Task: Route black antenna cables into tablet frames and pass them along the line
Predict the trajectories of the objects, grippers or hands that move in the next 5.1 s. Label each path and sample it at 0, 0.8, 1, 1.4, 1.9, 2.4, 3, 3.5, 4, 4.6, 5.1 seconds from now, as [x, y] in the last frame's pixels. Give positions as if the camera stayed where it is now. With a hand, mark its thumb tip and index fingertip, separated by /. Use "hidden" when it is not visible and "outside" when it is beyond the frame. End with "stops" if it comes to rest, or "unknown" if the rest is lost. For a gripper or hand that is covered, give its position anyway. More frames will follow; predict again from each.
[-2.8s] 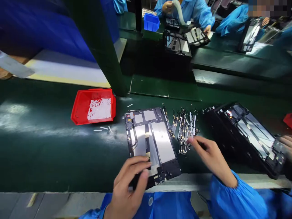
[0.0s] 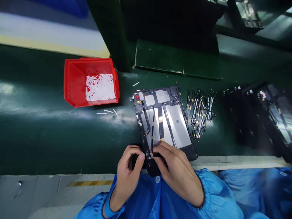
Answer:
thin black antenna cable: [153, 131] [153, 129] [142, 178] [143, 176] [153, 181] [145, 184] [150, 138] [149, 138] [155, 139] [154, 135] [154, 134]
thin black pry tool: [161, 158] [159, 161] [159, 161] [158, 163] [138, 129] [114, 90] hidden hidden hidden hidden hidden
left hand: [142, 153]/[143, 156] [146, 154]/[143, 158] [144, 155]/[142, 157] [145, 173]/[147, 171] [149, 163]/[154, 155] [147, 165]/[154, 166] [150, 137]/[151, 136] [150, 137]/[151, 136] [157, 131]/[160, 129] [157, 126]/[157, 126] [157, 125]/[157, 126]
right hand: [156, 156]/[151, 157] [156, 156]/[150, 157] [151, 164]/[143, 164] [150, 163]/[149, 160] [157, 166]/[152, 169] [100, 89]/[101, 92] [161, 157]/[157, 155] [160, 154]/[156, 154] [160, 156]/[155, 155] [160, 155]/[155, 156] [159, 154]/[153, 153]

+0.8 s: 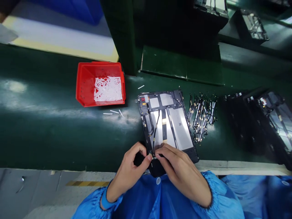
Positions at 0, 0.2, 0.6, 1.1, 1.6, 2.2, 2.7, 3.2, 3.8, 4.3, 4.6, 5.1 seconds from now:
thin black antenna cable: [156, 131] [144, 177] [145, 176] [156, 180] [148, 183] [154, 139] [152, 139] [158, 140] [157, 137] stops
thin black pry tool: [162, 161] [161, 162] [161, 163] [143, 130] [123, 93] hidden hidden hidden hidden hidden hidden hidden
left hand: [149, 154]/[145, 158] [147, 156]/[145, 157] [147, 173]/[149, 172] [151, 163]/[158, 156] [150, 165]/[157, 165] [153, 138]/[155, 137] [153, 137]/[155, 136] [160, 132]/[164, 130] [161, 127]/[161, 127] [160, 127]/[161, 128] [160, 126]/[161, 127] [160, 126]/[164, 116]
right hand: [159, 156]/[153, 158] [154, 164]/[146, 164] [153, 163]/[152, 160] [161, 166]/[156, 167] [111, 91]/[110, 94] [164, 157]/[160, 155] [162, 155]/[158, 155] [162, 157]/[158, 155] [162, 155]/[158, 157] [161, 154]/[156, 154] stops

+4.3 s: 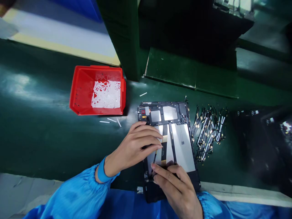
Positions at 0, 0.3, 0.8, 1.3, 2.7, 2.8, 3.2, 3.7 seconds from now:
black tablet frame with silver panels: [168, 146] [168, 146] [168, 146] [168, 146] [169, 156] [176, 158] outside outside
thin black pry tool: hidden hidden hidden hidden [212, 196] [225, 200] [272, 55] outside
left hand: [160, 146]/[161, 148] [160, 145]/[161, 146] [160, 144]/[166, 135] [153, 180]/[160, 141] [137, 168]/[136, 141] [134, 173]/[138, 138] [158, 165]/[161, 135] [159, 133]/[164, 123]
right hand: [159, 179]/[153, 176] [159, 180]/[154, 177] [160, 179]/[154, 177] [171, 188]/[162, 185] [194, 181]/[198, 159] [204, 182]/[208, 158] outside outside

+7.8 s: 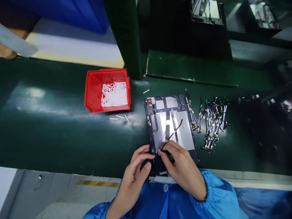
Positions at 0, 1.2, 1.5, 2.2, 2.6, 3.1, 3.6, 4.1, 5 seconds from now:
thin black antenna cable: [172, 134] [160, 130] [160, 129] [150, 166] [153, 170] [145, 168] [147, 153] [148, 141] [154, 134]
thin black pry tool: [169, 156] [165, 155] [166, 156] [162, 158] [174, 158] [147, 103] [174, 136] [177, 147] hidden
left hand: [149, 162]/[154, 159] [149, 151]/[154, 146] [152, 151]/[155, 146] [150, 169]/[153, 165] [156, 161]/[159, 158] [156, 156]/[159, 152] [154, 153]/[153, 154] [159, 141]/[159, 141] [159, 136]/[159, 135]
right hand: [163, 151]/[160, 154] [160, 150]/[156, 152] [160, 150]/[156, 153] [154, 156]/[156, 156] [158, 158]/[157, 155] [127, 109]/[129, 110] [169, 116]/[170, 124] [172, 149]/[166, 130] [165, 154]/[160, 151]

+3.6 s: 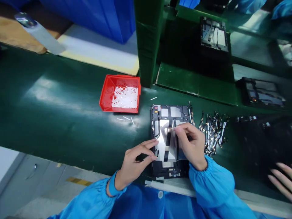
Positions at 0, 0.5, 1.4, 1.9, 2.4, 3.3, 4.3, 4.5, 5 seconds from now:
thin black antenna cable: [148, 156] [152, 144] [156, 139] [163, 144] [162, 142] [162, 142] [164, 138] stops
thin black pry tool: [177, 143] [178, 154] hidden hidden hidden hidden hidden hidden hidden
left hand: [155, 157]/[154, 158] [161, 146]/[162, 146] [161, 142]/[162, 141] [165, 139]/[167, 139] [166, 134]/[168, 135] [167, 135]/[167, 134] [162, 135]/[169, 124] [161, 133]/[168, 124] [162, 138]/[168, 129]
right hand: [175, 125]/[174, 132] [173, 156]/[169, 137] [164, 160]/[160, 156] [164, 162]/[159, 157] [164, 161]/[159, 157] [163, 161]/[158, 157] [167, 164]/[166, 151] [157, 179]/[162, 144] [158, 194]/[165, 154]

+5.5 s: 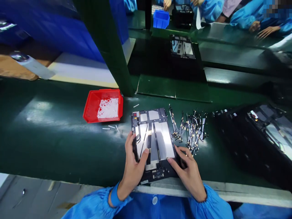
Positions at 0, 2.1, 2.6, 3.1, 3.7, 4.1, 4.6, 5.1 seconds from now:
black tablet frame with silver panels: [154, 144] [184, 46] stops
stack of black tablet frames: [262, 139] [262, 139] [262, 139] [252, 137] [266, 146] [258, 149] [169, 147] [152, 148]
left hand: [145, 150]/[134, 135] [194, 179]/[195, 182] [250, 203]/[251, 207] [266, 173]/[242, 145] outside/[233, 135] unknown

